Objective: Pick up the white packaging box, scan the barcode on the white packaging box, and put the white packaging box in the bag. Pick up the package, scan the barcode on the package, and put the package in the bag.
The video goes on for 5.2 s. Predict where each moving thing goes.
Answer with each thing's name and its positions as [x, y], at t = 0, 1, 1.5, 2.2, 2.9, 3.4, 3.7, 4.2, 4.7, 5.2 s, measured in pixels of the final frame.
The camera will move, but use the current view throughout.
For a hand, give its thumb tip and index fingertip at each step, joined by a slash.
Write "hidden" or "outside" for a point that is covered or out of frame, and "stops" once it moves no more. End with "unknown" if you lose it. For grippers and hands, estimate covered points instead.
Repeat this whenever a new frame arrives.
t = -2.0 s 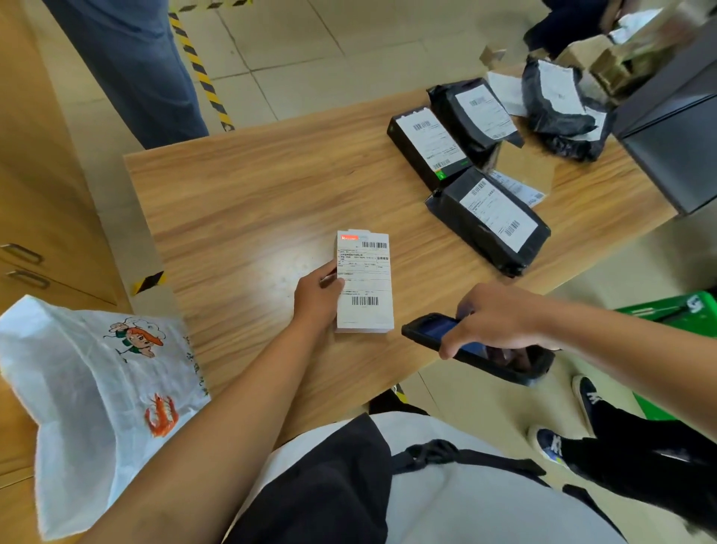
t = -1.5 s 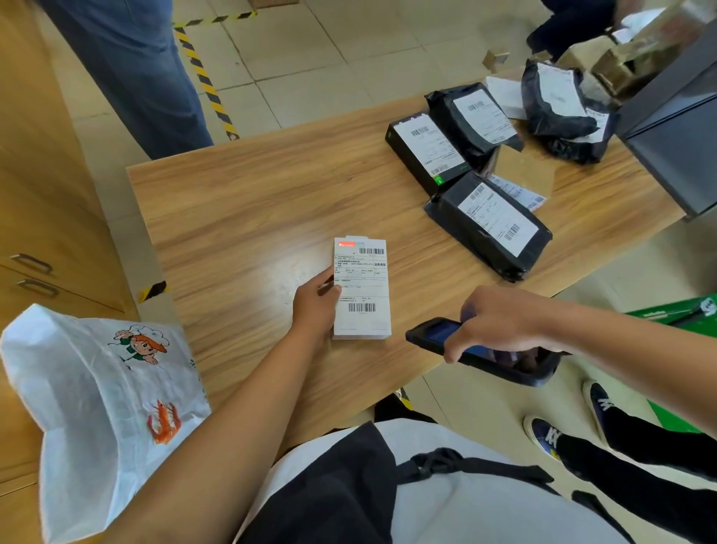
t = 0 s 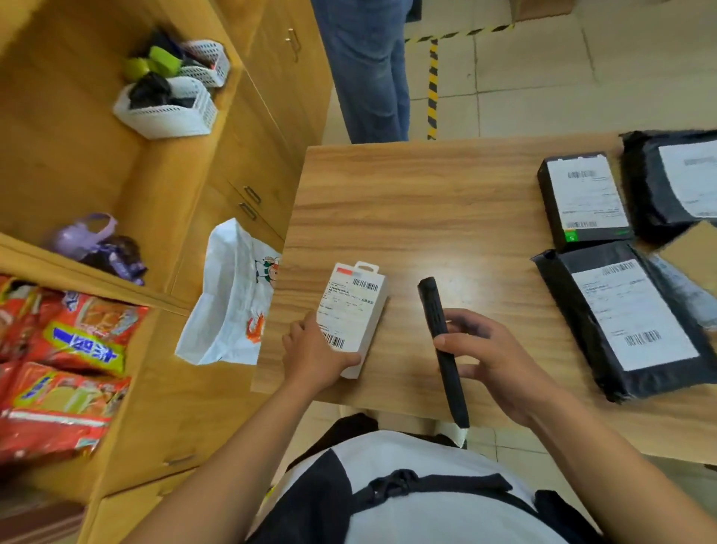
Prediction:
white packaging box: [352, 314] [206, 281] [215, 285] hidden hidden hidden hidden hidden hidden hidden
black handheld barcode scanner: [445, 352] [281, 305] [251, 320] [305, 321] [648, 456] outside outside [697, 445] [602, 381] [558, 359]
black plastic package with white label: [625, 320] [625, 320] [625, 320] [625, 320] [625, 320] [605, 310] [607, 312] [499, 306] [419, 291] [420, 291]
left hand: [360, 357]/[321, 315] [208, 299]/[195, 294] [208, 289]/[215, 292] [245, 286]/[252, 278] [550, 326]/[558, 314] [602, 351]/[692, 331] [602, 345]/[699, 329] [481, 334]/[568, 316] [402, 299]/[466, 303] [396, 296]/[373, 252]
right hand: [433, 343]/[422, 318] [262, 295]/[282, 286] [234, 303]/[264, 297] [285, 303]/[317, 293] [658, 428]/[647, 416] outside outside [694, 413]/[688, 404] [594, 355]/[590, 345] [550, 335]/[548, 329]

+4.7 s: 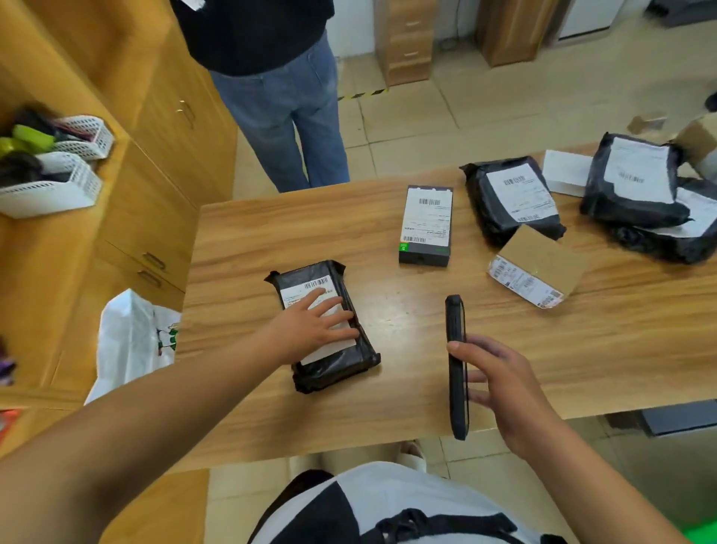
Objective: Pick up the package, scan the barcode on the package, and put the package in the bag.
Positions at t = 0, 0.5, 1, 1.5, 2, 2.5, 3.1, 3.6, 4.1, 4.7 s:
black handheld barcode scanner: [457, 367] [423, 356] [379, 354] [357, 379] [347, 389] [356, 380] [387, 377] [344, 344] [227, 350] [140, 370]
black plastic package with white label: [323, 324] [322, 324] [325, 324] [322, 323] [324, 323] [328, 329] [316, 323] [285, 328] [117, 371] [113, 385]
left hand: [303, 335]/[361, 325] [293, 333]/[267, 295] [320, 347]/[304, 298] [316, 356]/[311, 300] [318, 359]/[312, 300] [304, 363]/[323, 302] [326, 352]/[285, 303] [292, 360]/[254, 310] [117, 387]/[77, 370] [95, 384]/[87, 379]
right hand: [446, 345]/[445, 338] [412, 336]/[412, 332] [347, 335]/[378, 321] [319, 382]/[361, 364] [313, 388]/[352, 371] [315, 369]/[364, 365] [367, 357]/[384, 348] [322, 330]/[335, 321] [205, 342]/[221, 326] [101, 363]/[160, 342]

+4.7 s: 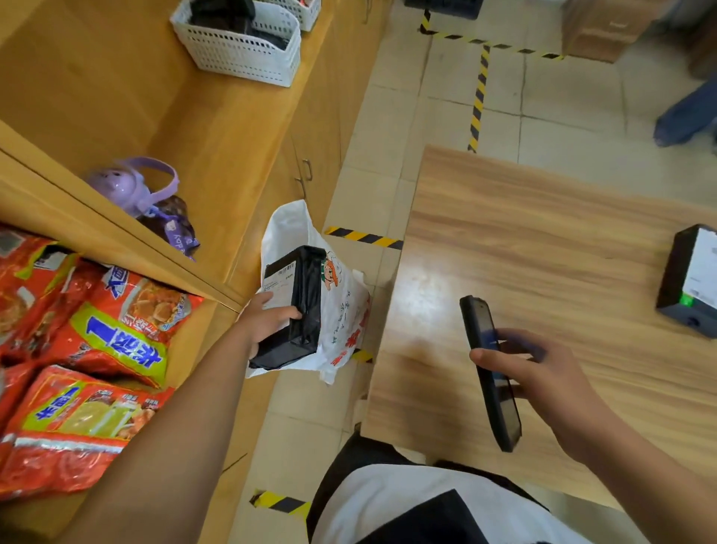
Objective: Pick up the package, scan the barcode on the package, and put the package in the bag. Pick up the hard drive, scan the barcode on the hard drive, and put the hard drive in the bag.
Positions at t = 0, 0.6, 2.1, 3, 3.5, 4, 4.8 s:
black handheld barcode scanner: [491, 372] [492, 375] outside outside outside outside outside
black plastic package with white label: [289, 306] [333, 304] hidden hidden hidden hidden hidden
dark hard drive box with green corner: [692, 277] [692, 277] [692, 277] [689, 278] [626, 345] [567, 383] [560, 361]
left hand: [302, 310]/[276, 294] [339, 304]/[324, 298] [598, 313]/[604, 304] outside/[685, 264] [626, 375]/[656, 312] [560, 363]/[622, 338] [564, 376]/[566, 329]
right hand: [474, 355]/[476, 330] [478, 354]/[484, 334] outside outside outside outside outside

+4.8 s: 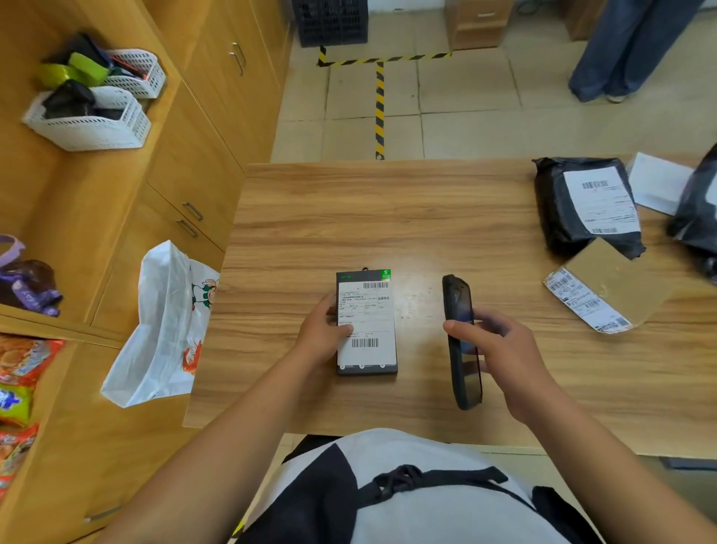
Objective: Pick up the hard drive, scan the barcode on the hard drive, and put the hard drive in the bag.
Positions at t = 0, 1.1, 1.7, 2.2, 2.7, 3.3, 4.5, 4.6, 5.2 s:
black handheld barcode scanner: [463, 342] [405, 410] [392, 394] [401, 399] [416, 387] [428, 364] [220, 323] [200, 324] [181, 334]
dark hard drive box with green corner: [366, 321] [332, 311] [324, 310] [325, 311] [326, 317] [327, 319] [69, 331] [71, 325] [107, 313]
left hand: [346, 331]/[345, 290] [348, 326]/[344, 281] [346, 324]/[340, 279] [347, 325]/[342, 280] [330, 323]/[345, 278] [333, 371]/[307, 304] [139, 353]/[103, 329] [138, 347]/[107, 323] [161, 350]/[148, 317]
right hand: [444, 324]/[457, 310] [363, 401]/[407, 389] [349, 389]/[394, 375] [355, 390]/[402, 379] [372, 367]/[424, 362] [403, 343]/[423, 333] [195, 313]/[216, 296] [179, 314]/[199, 295] [145, 322]/[210, 302]

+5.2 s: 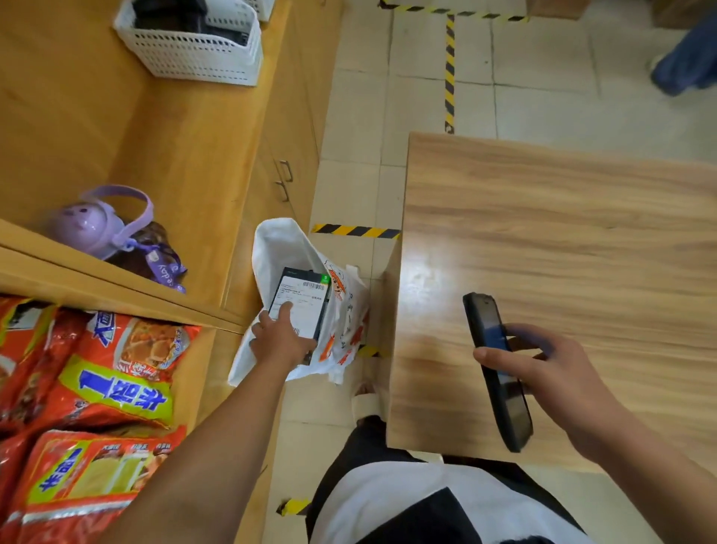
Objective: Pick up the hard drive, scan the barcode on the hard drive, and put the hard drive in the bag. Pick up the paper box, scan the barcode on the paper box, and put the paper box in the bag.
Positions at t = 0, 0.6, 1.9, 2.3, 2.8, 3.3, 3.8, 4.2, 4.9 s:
black handheld barcode scanner: [499, 371] [539, 363] outside outside outside outside outside outside outside
small brown cardboard box: hidden hidden outside outside [649, 389] [644, 374] [638, 345] [640, 341] [648, 345]
left hand: [313, 346]/[288, 305] [324, 311]/[304, 290] outside outside [654, 359]/[656, 345] [640, 348]/[581, 317] [656, 363]/[604, 297] [650, 368]/[604, 295] [647, 370]/[645, 308]
right hand: [480, 358]/[487, 323] [514, 348]/[525, 317] outside outside outside outside outside outside outside

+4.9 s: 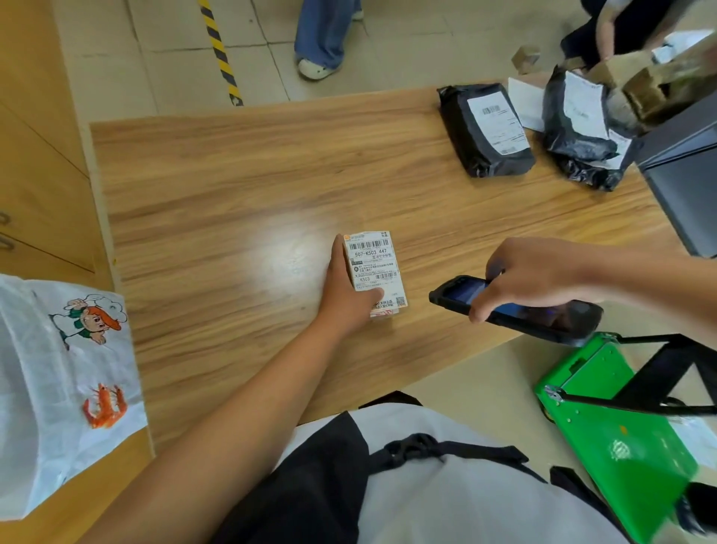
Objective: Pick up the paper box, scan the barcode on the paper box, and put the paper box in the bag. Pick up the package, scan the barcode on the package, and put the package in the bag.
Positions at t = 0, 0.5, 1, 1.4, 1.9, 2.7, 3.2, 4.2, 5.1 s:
black handheld barcode scanner: [515, 312] [517, 294] [483, 262] [399, 256] [261, 331] [191, 380] [220, 366] [617, 224] [566, 212]
small brown cardboard box: [374, 273] [379, 282] [392, 281] [255, 310] outside outside outside hidden hidden
black plastic package with white label: [487, 130] [487, 130] [487, 130] [487, 130] [487, 130] [487, 130] [487, 130] [487, 130] [455, 253]
left hand: [375, 297]/[357, 242] [367, 302]/[367, 236] [401, 320]/[360, 260] [298, 343]/[236, 315] [60, 460]/outside [31, 442]/outside [39, 435]/outside [478, 153]/[451, 153] [416, 261]/[415, 251]
right hand: [467, 321]/[501, 308] [483, 297]/[486, 288] [461, 251]/[458, 252] [378, 250]/[371, 246] [223, 341]/[233, 318] [130, 392]/[188, 333] [172, 379]/[214, 321] [626, 199]/[590, 211] [569, 194]/[544, 196]

